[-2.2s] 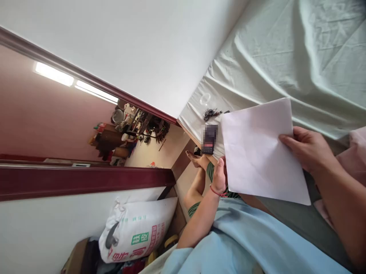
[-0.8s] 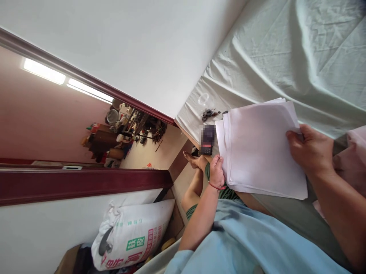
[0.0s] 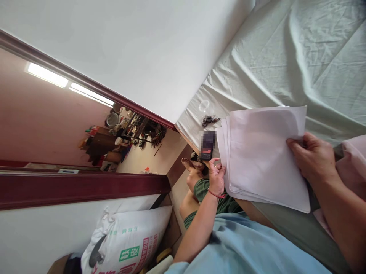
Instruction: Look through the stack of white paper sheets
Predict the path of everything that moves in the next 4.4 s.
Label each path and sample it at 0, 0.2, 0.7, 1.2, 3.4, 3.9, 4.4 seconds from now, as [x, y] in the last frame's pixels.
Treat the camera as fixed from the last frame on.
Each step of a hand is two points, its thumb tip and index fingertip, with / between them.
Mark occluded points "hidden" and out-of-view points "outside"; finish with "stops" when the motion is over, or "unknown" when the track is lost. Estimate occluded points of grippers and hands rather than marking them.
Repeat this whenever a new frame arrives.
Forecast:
stack of white paper sheets: [264, 158] [261, 159] [260, 159] [259, 158] [267, 155] [256, 167] [262, 166]
left hand: [226, 166]/[218, 160] [225, 165]/[220, 162] [222, 164]/[223, 163] [225, 166]/[225, 164] unknown
right hand: [288, 142]/[287, 143] [286, 143]/[284, 144] [282, 143]/[279, 142] [280, 145]/[280, 147] [283, 143]/[285, 135] unknown

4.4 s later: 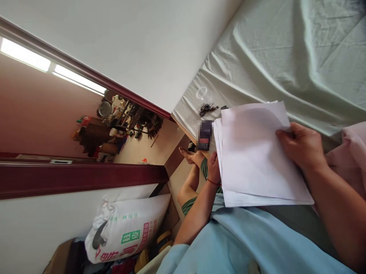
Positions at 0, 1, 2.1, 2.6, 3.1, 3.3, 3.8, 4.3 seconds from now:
stack of white paper sheets: [260, 155] [257, 149] [263, 141] [274, 145] [260, 151] [260, 150] [259, 149] [257, 152]
right hand: [278, 134]/[276, 133] [278, 134]/[282, 138] [291, 126]/[294, 129] [291, 126]/[293, 118] [281, 130]/[278, 127] [284, 130]/[283, 130] [281, 132]/[280, 130] [280, 132]/[278, 131]

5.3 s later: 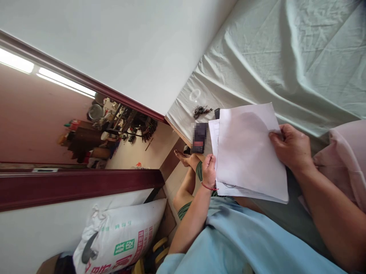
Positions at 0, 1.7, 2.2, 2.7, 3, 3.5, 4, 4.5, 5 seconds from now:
right hand: [271, 134]/[272, 135] [277, 128]/[282, 137] [274, 130]/[279, 138] [268, 133]/[270, 138] [265, 135]/[267, 138] [264, 135]/[267, 140] [264, 136]/[268, 141] [270, 134]/[273, 124] [266, 136]/[269, 131]

